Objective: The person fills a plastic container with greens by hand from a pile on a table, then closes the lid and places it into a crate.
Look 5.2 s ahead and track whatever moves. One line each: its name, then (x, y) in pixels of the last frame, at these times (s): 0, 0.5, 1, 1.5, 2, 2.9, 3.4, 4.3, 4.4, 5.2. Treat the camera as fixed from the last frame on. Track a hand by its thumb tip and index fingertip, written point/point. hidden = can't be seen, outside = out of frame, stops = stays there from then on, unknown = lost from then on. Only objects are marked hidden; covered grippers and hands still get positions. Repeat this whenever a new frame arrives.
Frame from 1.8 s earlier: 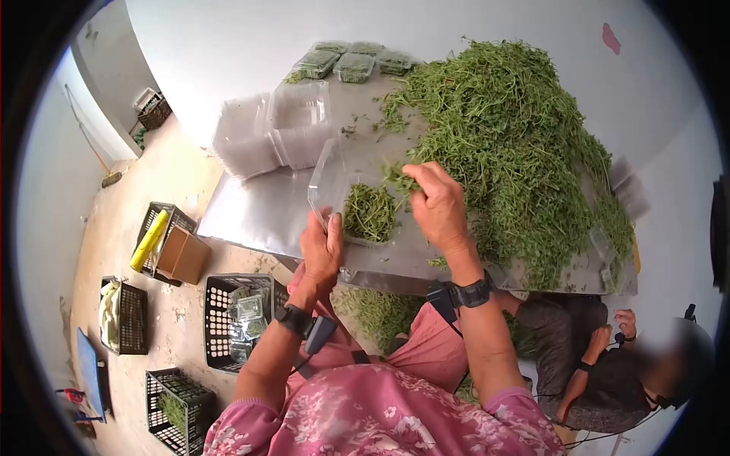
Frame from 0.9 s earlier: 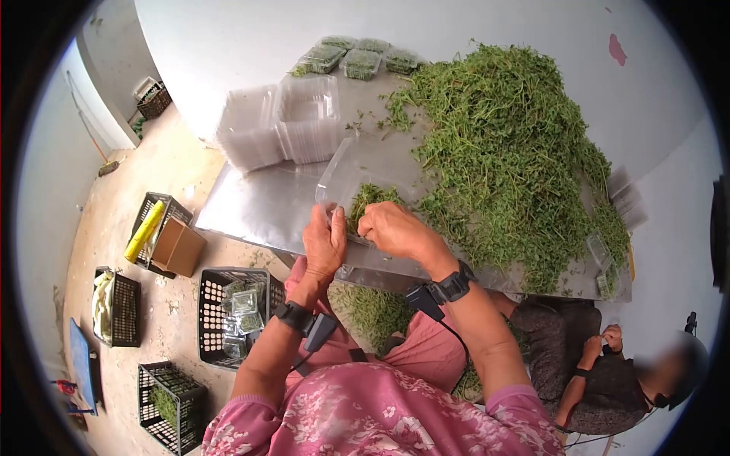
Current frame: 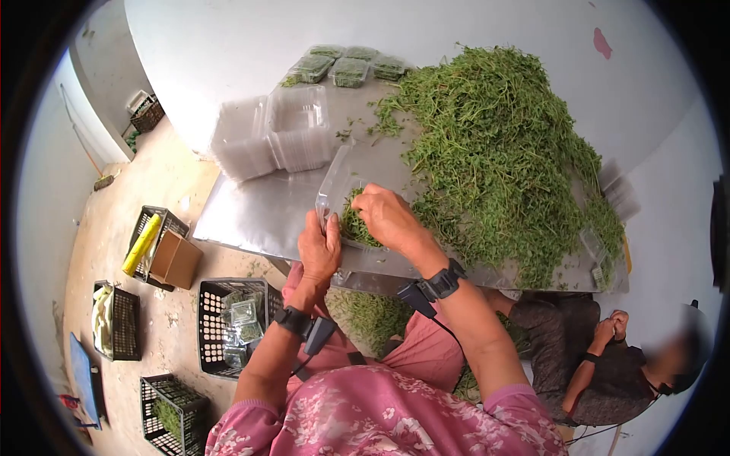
right hand: (367, 213)/(360, 208) (384, 206)/(383, 196) (440, 219)/(449, 212) (433, 197)/(448, 184) (431, 204)/(439, 188) (379, 194)/(380, 172) (363, 195)/(365, 189) (363, 209)/(356, 207) (386, 197)/(380, 185) (421, 199)/(420, 186)

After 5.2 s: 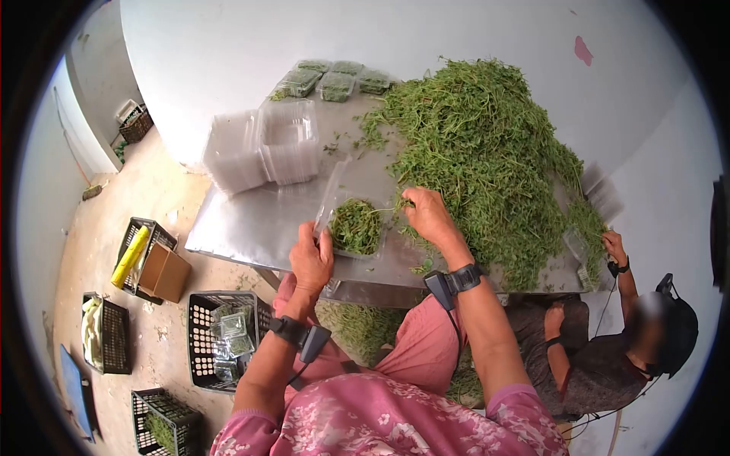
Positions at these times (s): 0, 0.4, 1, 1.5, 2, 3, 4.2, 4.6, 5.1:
green sprig: (400, 204) (358, 212) (367, 217) hidden hidden hidden hidden hidden hidden
right hand: (407, 209)/(406, 196) (383, 218)/(362, 210) (375, 223)/(376, 222) (379, 218)/(377, 216) (375, 223)/(374, 225) (478, 230)/(483, 219) (458, 236)/(467, 223) (443, 228)/(451, 222) (461, 224)/(469, 225)

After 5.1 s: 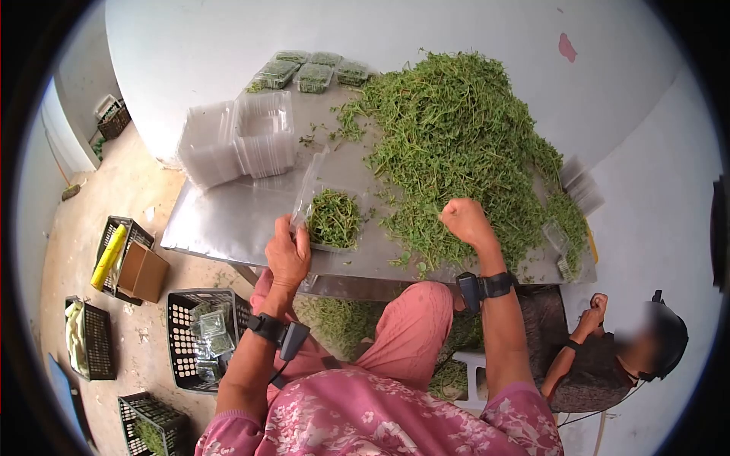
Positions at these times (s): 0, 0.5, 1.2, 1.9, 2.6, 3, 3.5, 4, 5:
small bunch of green sprigs: (441, 214) (430, 236) (392, 182) (334, 196) (332, 207) hidden hidden hidden hidden
right hand: (439, 216)/(447, 217) (428, 241)/(434, 224) (383, 186)/(384, 176) (340, 195)/(343, 187) (346, 209)/(339, 211) (329, 219)/(320, 218) (354, 191)/(347, 180) (346, 228)/(338, 213) (355, 235)/(350, 236)

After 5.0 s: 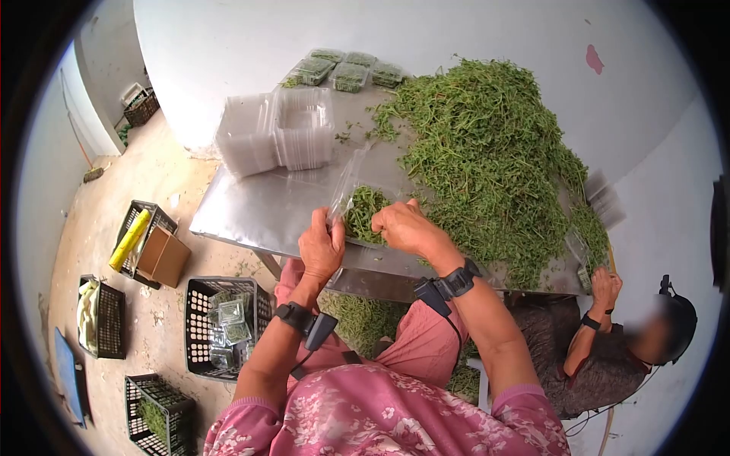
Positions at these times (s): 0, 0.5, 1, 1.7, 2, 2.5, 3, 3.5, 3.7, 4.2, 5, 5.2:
right hand: (389, 232)/(383, 233) (385, 229)/(382, 230) (382, 225)/(380, 224) (382, 226)/(381, 227) (403, 225)/(404, 213) (396, 213)/(396, 209) (367, 207)/(363, 207) (463, 226)/(464, 214) (476, 242)/(475, 233) (476, 223)/(478, 219) (443, 224)/(448, 207) (442, 229)/(446, 213)

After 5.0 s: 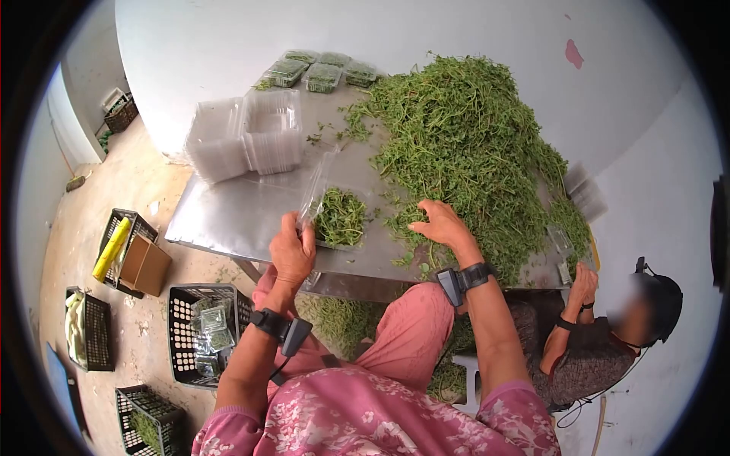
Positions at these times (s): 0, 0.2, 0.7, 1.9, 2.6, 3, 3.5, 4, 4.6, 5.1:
small bunch of green sprigs: hidden (415, 217) (415, 197) (327, 204) (331, 196) (326, 202) hidden hidden hidden hidden
right hand: (417, 224)/(422, 206) (416, 228)/(419, 212) (413, 204)/(412, 193) (334, 205)/(334, 198) (336, 200)/(337, 190) (337, 198)/(334, 197) (342, 210)/(334, 204) (348, 207)/(335, 197) (417, 214)/(414, 207) (398, 226)/(413, 204)

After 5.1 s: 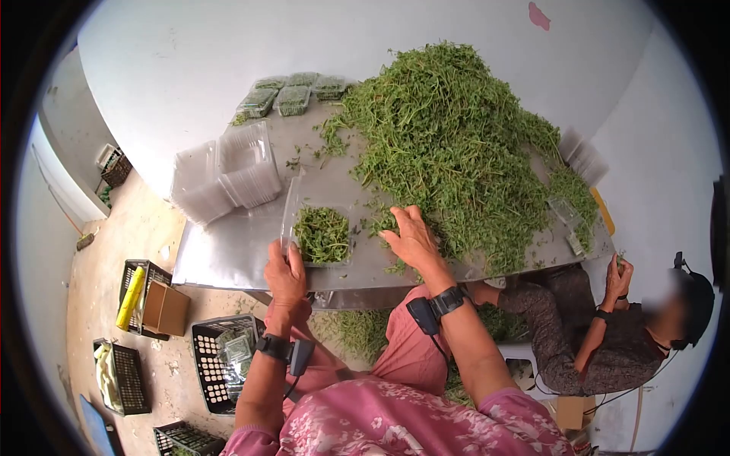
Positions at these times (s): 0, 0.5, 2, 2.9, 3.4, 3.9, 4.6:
small bunch of green sprigs: hidden (393, 212) (346, 215) (320, 225) hidden hidden hidden
right hand: (383, 234)/(396, 208) (396, 216)/(396, 212) (348, 218)/(345, 208) (332, 233)/(327, 233) (428, 241)/(437, 220) (460, 245)/(462, 236) (451, 202)/(453, 192)

